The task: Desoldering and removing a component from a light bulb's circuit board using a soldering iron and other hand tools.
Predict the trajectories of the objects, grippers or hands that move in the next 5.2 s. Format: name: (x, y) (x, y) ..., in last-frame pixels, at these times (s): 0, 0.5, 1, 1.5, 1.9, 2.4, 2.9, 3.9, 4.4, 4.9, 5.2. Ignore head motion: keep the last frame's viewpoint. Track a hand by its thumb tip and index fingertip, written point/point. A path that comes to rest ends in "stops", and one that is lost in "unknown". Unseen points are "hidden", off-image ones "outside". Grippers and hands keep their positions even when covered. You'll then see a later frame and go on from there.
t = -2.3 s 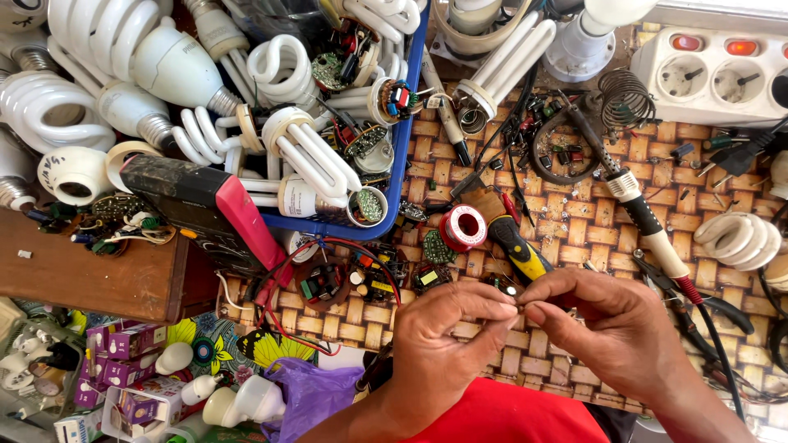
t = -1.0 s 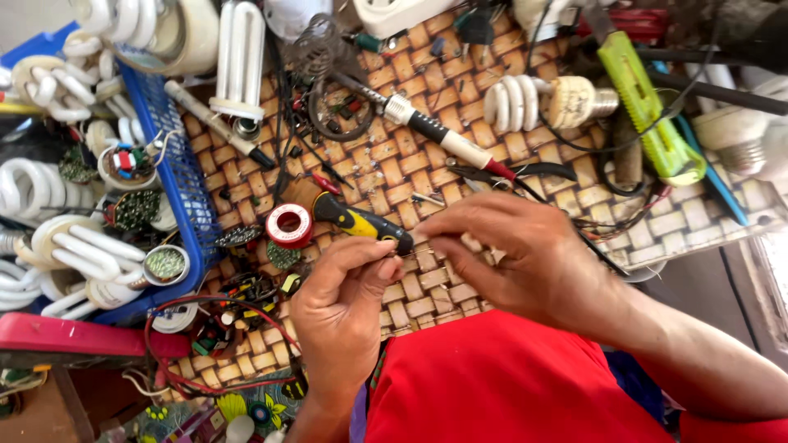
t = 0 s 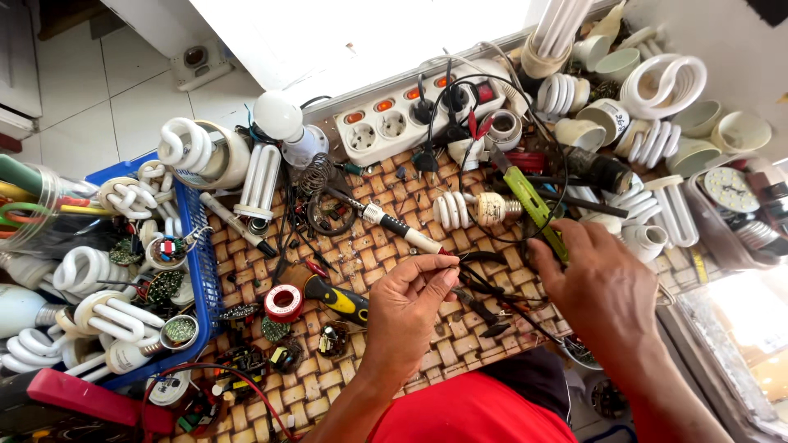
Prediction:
small knife with worn wooden handle: (532, 229) (537, 218) (556, 230) (536, 251) (354, 317) (330, 319) (291, 344) (301, 339) (297, 321) (276, 340) (284, 343)
tiny electronic component with wire leads: (459, 267) (456, 268) (452, 257) (413, 282) (345, 318) (344, 328) hidden hidden (349, 335) hidden hidden
left hand: (455, 276)/(457, 262) (452, 277)/(454, 263) (448, 265)/(449, 249) (408, 290)/(409, 279) (340, 325)/(340, 313) (341, 338)/(340, 324) (340, 349)/(333, 334) (349, 345)/(337, 329) (350, 348)/(341, 334) (341, 343)/(330, 324) (341, 345)/(331, 328)
right hand: (535, 246)/(562, 221) (532, 254)/(550, 221) (632, 236)/(627, 207) (624, 306)/(613, 288) (431, 322)/(421, 305) (383, 325)/(367, 304) (365, 340)/(335, 317) (371, 336)/(341, 312) (377, 315)/(338, 295) (356, 333)/(321, 310) (363, 335)/(325, 313)

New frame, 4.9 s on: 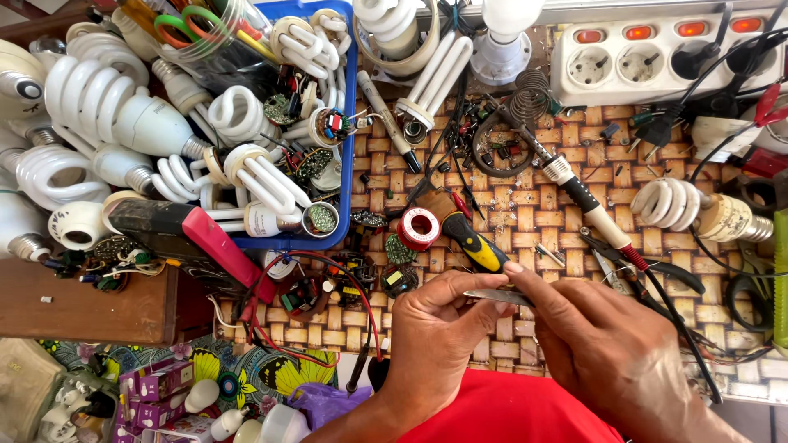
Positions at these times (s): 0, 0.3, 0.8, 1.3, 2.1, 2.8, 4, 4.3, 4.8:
small knife with worn wooden handle: (511, 297) (505, 299) (504, 295) (501, 299) (511, 283) (489, 292) (485, 316) (497, 312) (487, 317)
left hand: (512, 307)/(506, 281) (512, 309)/(509, 286) (508, 303)/(508, 282) (503, 304)/(501, 285) (524, 294)/(521, 270) (499, 299)/(498, 281) (490, 319)/(494, 299) (487, 318)/(489, 294) (483, 324)/(485, 302)
right hand: (542, 306)/(516, 266) (540, 309)/(511, 269) (540, 310)/(511, 267) (533, 308)/(509, 270) (554, 292)/(522, 257) (524, 304)/(497, 274) (515, 318)/(485, 284) (514, 320)/(489, 283) (519, 322)/(483, 291)

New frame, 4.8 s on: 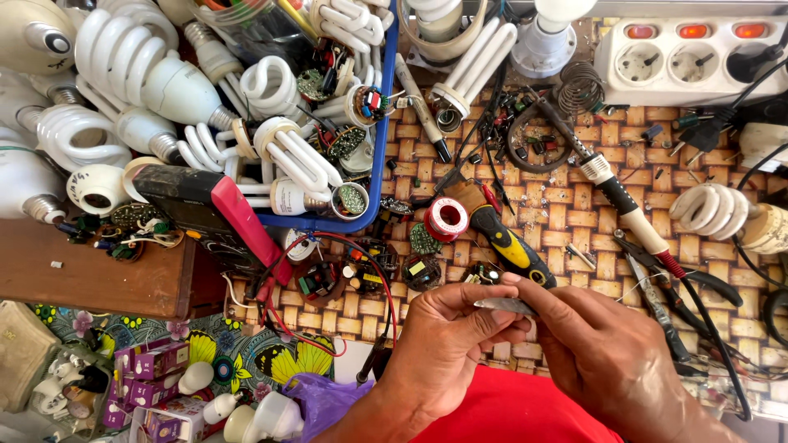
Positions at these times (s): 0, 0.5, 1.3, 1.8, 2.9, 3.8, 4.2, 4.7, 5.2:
small knife with worn wooden handle: (515, 306) (521, 312) (510, 296) (504, 286) (508, 293) (524, 273) (514, 291) (524, 286) (530, 279)
left hand: (509, 314)/(511, 292) (504, 310)/(506, 283) (527, 330)/(532, 318) (505, 299)/(505, 278) (514, 301)/(514, 278) (516, 299)/(517, 283) (520, 303)/(522, 290) (516, 301)/(522, 295) (515, 301)/(522, 283)
right hand: (547, 314)/(514, 280) (540, 316)/(519, 280) (574, 264)/(550, 223) (532, 303)/(505, 251) (541, 309)/(518, 260) (552, 297)/(534, 249) (557, 299)/(521, 257) (556, 299)/(529, 258) (551, 294)/(537, 251)

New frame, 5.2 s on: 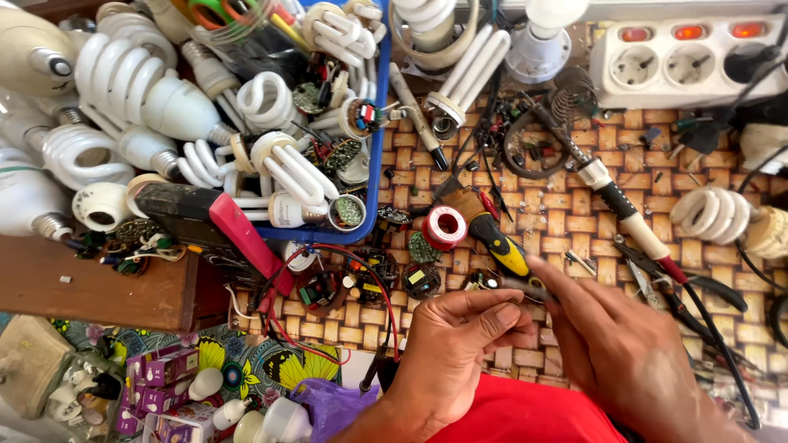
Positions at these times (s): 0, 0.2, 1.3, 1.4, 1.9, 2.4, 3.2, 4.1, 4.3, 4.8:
small knife with worn wooden handle: (529, 289) (518, 307) (530, 312) (535, 310) (528, 311) (526, 313) (531, 311) (530, 310) (529, 298) (530, 312)
right hand: (552, 304)/(536, 261) (550, 321)/(525, 273) (553, 319)/(525, 280) (555, 316)/(531, 280) (551, 323)/(523, 285) (546, 331)/(522, 285) (543, 328)/(526, 285) (546, 325)/(523, 286) (548, 316)/(524, 277) (541, 327)/(522, 289)

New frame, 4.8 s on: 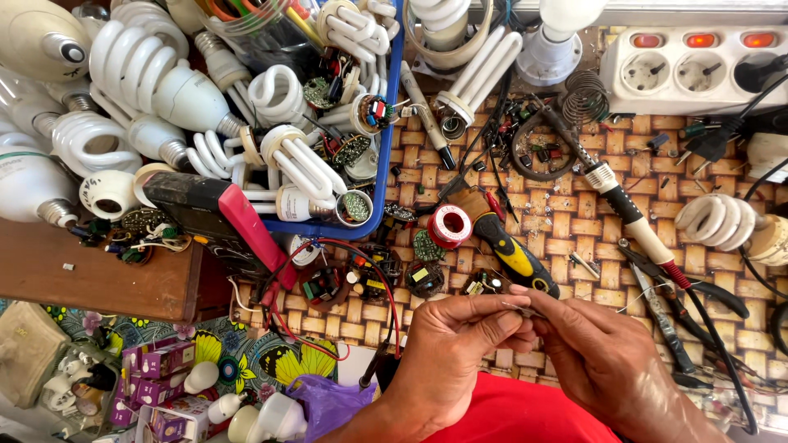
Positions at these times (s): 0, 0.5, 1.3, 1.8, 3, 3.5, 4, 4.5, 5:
small knife with worn wooden handle: (532, 311) (532, 307) (523, 316) (521, 314) (520, 309) (523, 313) (520, 310) (527, 275) (514, 238)
tiny electronic component with wire leads: (523, 311) (521, 306) hidden hidden hidden hidden hidden (506, 268) (505, 250)
left hand: (518, 319)/(527, 304) (515, 311)/(522, 294) (517, 316)/(521, 291) (514, 310)/(514, 288) (508, 317)/(514, 300) (509, 319)/(516, 297) (511, 314)/(517, 293) (500, 278)/(508, 253) (499, 255)/(506, 237)
right hand: (542, 326)/(525, 288) (549, 321)/(525, 283) (551, 326)/(531, 287) (550, 327)/(528, 291) (547, 319)/(523, 282) (547, 321)/(529, 282) (546, 325)/(525, 282) (550, 292)/(526, 248) (543, 256)/(517, 218)

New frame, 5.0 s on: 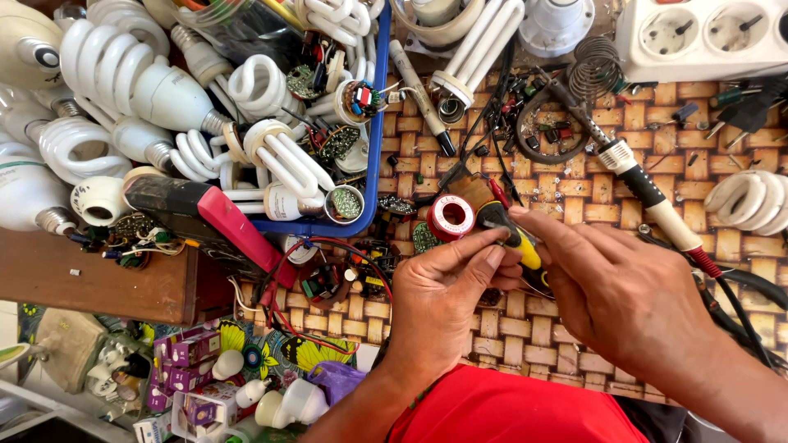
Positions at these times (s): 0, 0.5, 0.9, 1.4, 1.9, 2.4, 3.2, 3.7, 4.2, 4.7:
small knife with worn wooden handle: (515, 231) (519, 236) (503, 241) (526, 268) (508, 280) (487, 282) (474, 301) (485, 299) (477, 321) (483, 298)
tiny electronic component with wire leads: (506, 244) (512, 242) hidden hidden hidden (493, 287) (473, 301) (468, 315) (460, 326) (457, 320)
left hand: (500, 250)/(508, 229) (507, 249)/(518, 229) (510, 253)/(516, 235) (506, 277)/(512, 255) (504, 288)/(508, 264) (487, 295)/(487, 273) (467, 310)/(468, 287) (463, 333)/(465, 302) (453, 336)/(462, 320) (451, 330)/(459, 312)
right hand: (548, 250)/(518, 209) (557, 261)/(520, 214) (553, 260)/(518, 214) (541, 287)/(516, 239) (532, 299)/(509, 246) (521, 301)/(485, 250) (498, 310)/(463, 267) (499, 316)/(468, 277) (490, 338)/(457, 295) (495, 312)/(465, 278)

